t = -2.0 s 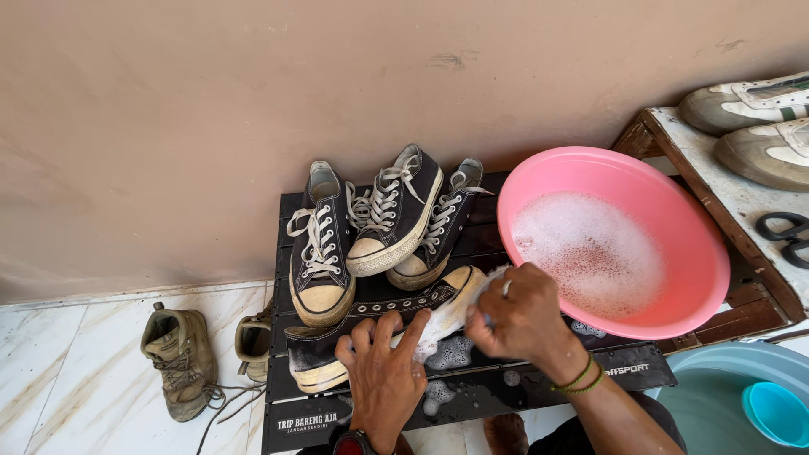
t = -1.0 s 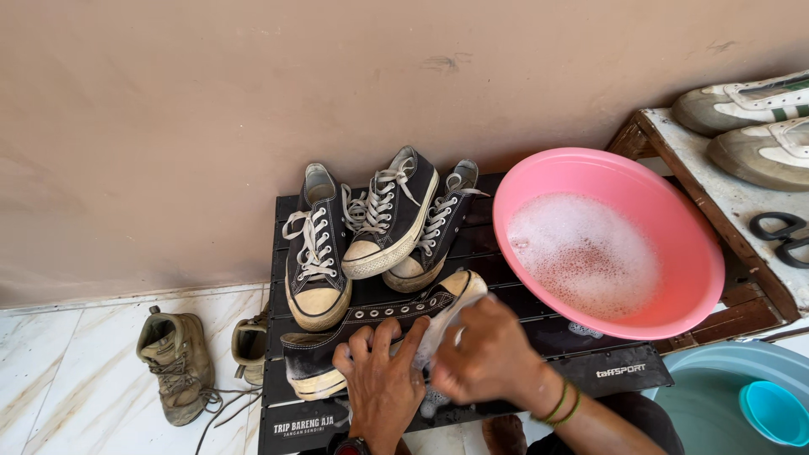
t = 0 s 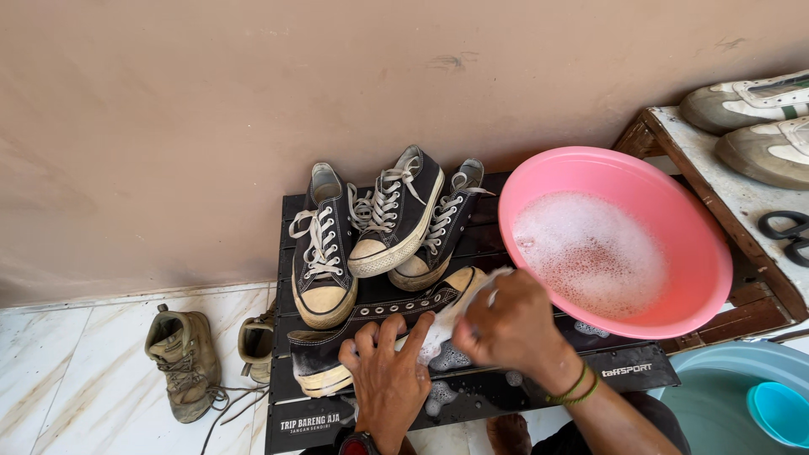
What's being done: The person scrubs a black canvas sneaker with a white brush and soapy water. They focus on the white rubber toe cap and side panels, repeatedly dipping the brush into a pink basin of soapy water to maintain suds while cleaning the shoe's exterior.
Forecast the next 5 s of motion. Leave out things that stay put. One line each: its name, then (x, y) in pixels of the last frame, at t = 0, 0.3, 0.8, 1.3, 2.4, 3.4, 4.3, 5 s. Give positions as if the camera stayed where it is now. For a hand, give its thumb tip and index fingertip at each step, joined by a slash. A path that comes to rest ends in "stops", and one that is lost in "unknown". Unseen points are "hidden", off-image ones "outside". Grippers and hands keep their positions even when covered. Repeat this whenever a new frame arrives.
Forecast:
white scrub brush: (477, 311) (466, 316) (461, 324) (457, 329) (468, 322) (486, 305) (474, 312) (473, 310)
left hand: (413, 368)/(429, 317) (412, 370)/(429, 317) (411, 372)/(429, 319) (414, 369)/(431, 321) (412, 372)/(429, 319) (411, 371)/(429, 321) (413, 363)/(435, 317) (417, 352)/(435, 316)
right hand: (471, 310)/(492, 331) (453, 305)/(478, 330) (447, 333)/(470, 346) (440, 345)/(464, 350) (454, 328)/(475, 341) (479, 309)/(500, 327) (468, 321)/(488, 340) (464, 316)/(486, 337)

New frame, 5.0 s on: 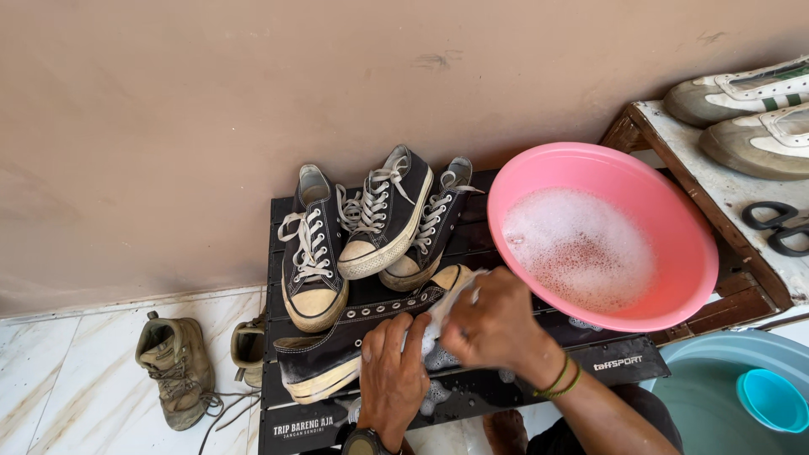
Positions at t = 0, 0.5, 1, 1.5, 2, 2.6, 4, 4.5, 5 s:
unlaced black canvas sneaker: (373, 331) (372, 336) (373, 332) (370, 335) (371, 336) (371, 337) (368, 364) stops
white scrub brush: (461, 310) (450, 325) (476, 296) (457, 317) (477, 298) (495, 299) (485, 335) (485, 349) (484, 350)
left hand: (408, 353)/(425, 316) (409, 353)/(420, 318) (406, 349)/(413, 314) (410, 367)/(421, 327) (411, 368)/(422, 328) (407, 380)/(418, 330) (465, 386)/(458, 320) (473, 379)/(462, 318) (459, 386)/(458, 320)
right hand: (452, 316)/(475, 336) (447, 325)/(470, 345) (473, 292)/(494, 316) (455, 326)/(479, 341) (470, 301)/(494, 321) (490, 298)/(512, 319) (486, 321)/(516, 336) (501, 358)/(513, 376) (502, 356)/(526, 369)

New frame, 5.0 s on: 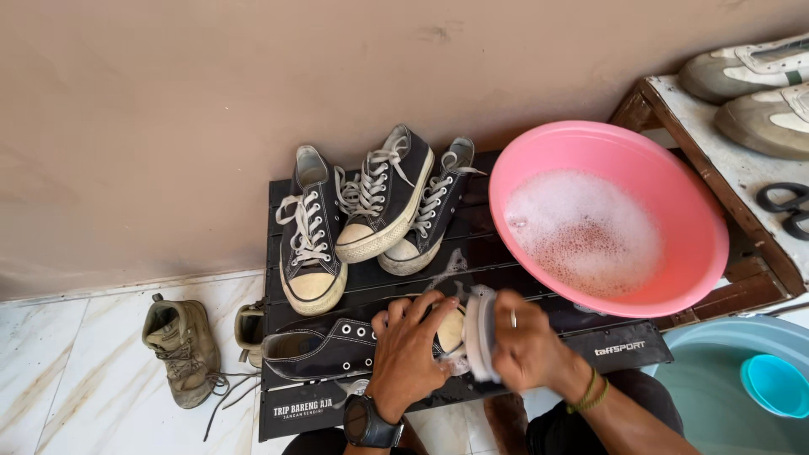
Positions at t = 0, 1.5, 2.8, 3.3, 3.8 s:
white scrub brush: (480, 334) (489, 304) (476, 346) (487, 316) (494, 301)
right hand: (499, 340)/(523, 353) (478, 340)/(479, 279) (462, 376)/(475, 352) (473, 331)/(488, 317) (488, 306)/(487, 301)

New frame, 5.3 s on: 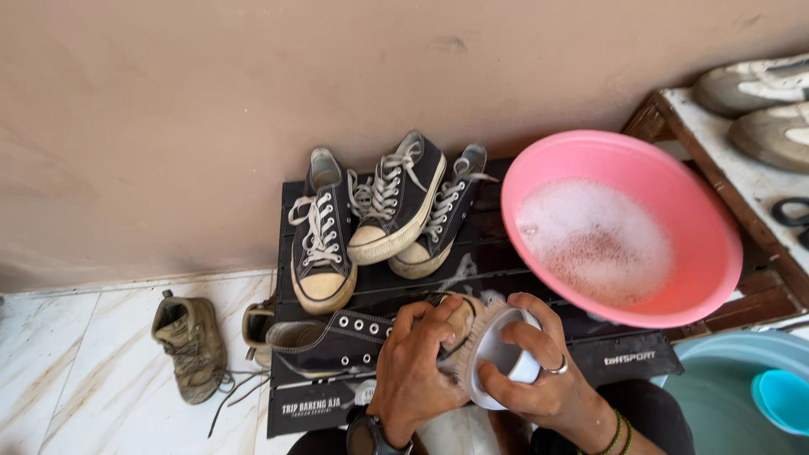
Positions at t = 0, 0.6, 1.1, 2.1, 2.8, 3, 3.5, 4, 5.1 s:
unlaced black canvas sneaker: (373, 341) (388, 346) (398, 351) (444, 251) (441, 255) stops
white scrub brush: (499, 356) (504, 317) (502, 318) (494, 305) (477, 344) (484, 332) (468, 348) (473, 327) (461, 356)
left hand: (474, 359)/(446, 342) (478, 373)/(478, 346) (478, 394)/(475, 338) (460, 357)/(463, 302) (449, 352)/(463, 306) (448, 355)/(458, 325) (444, 350)/(454, 304) (444, 357)/(453, 303) (441, 315)/(445, 306)
right hand: (483, 360)/(485, 375) (519, 332)/(501, 292) (517, 340)/(498, 298) (503, 324)/(500, 291) (501, 351)/(475, 322) (509, 351)/(484, 315) (491, 355)/(458, 335) (498, 340)/(471, 311) (440, 360)/(467, 368)

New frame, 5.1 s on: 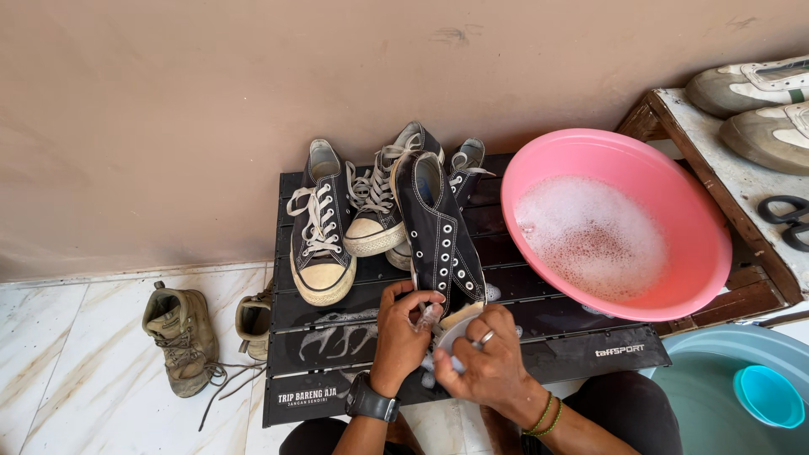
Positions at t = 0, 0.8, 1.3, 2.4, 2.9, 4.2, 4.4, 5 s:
white scrub brush: (458, 345) (470, 321) (469, 319) (458, 343) (458, 337) (459, 351) (468, 326) (467, 325)
right hand: (438, 349)/(463, 358) (475, 311)/(487, 333) (478, 300)/(496, 324) (461, 342)/(467, 356) (463, 333)/(475, 354) (464, 337)/(487, 359) (481, 311)/(491, 333) (478, 307)/(495, 329)

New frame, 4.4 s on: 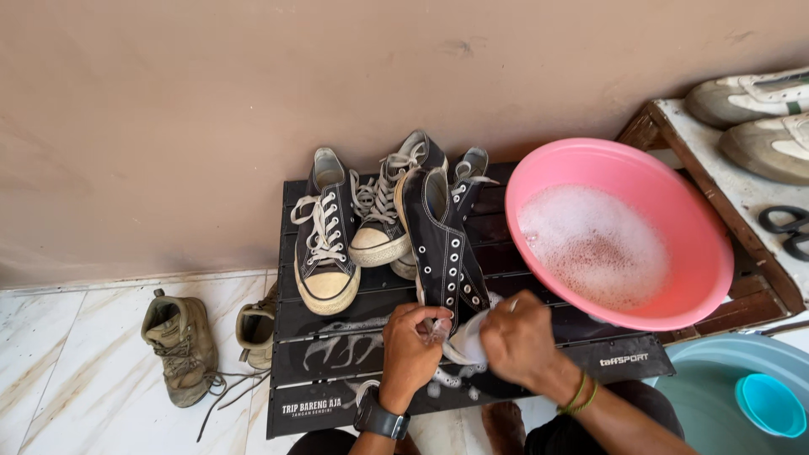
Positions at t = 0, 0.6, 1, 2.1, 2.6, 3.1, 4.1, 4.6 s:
white scrub brush: (475, 336) (474, 335) (464, 359) (490, 335) (467, 339) (469, 351) (462, 359) (467, 344)
right hand: (489, 321)/(499, 343) (486, 317)/(502, 339) (471, 347)/(490, 369) (496, 322)/(518, 340) (475, 326)/(490, 349) (476, 334)/(496, 357) (464, 351)/(476, 371) (470, 341)/(486, 364)

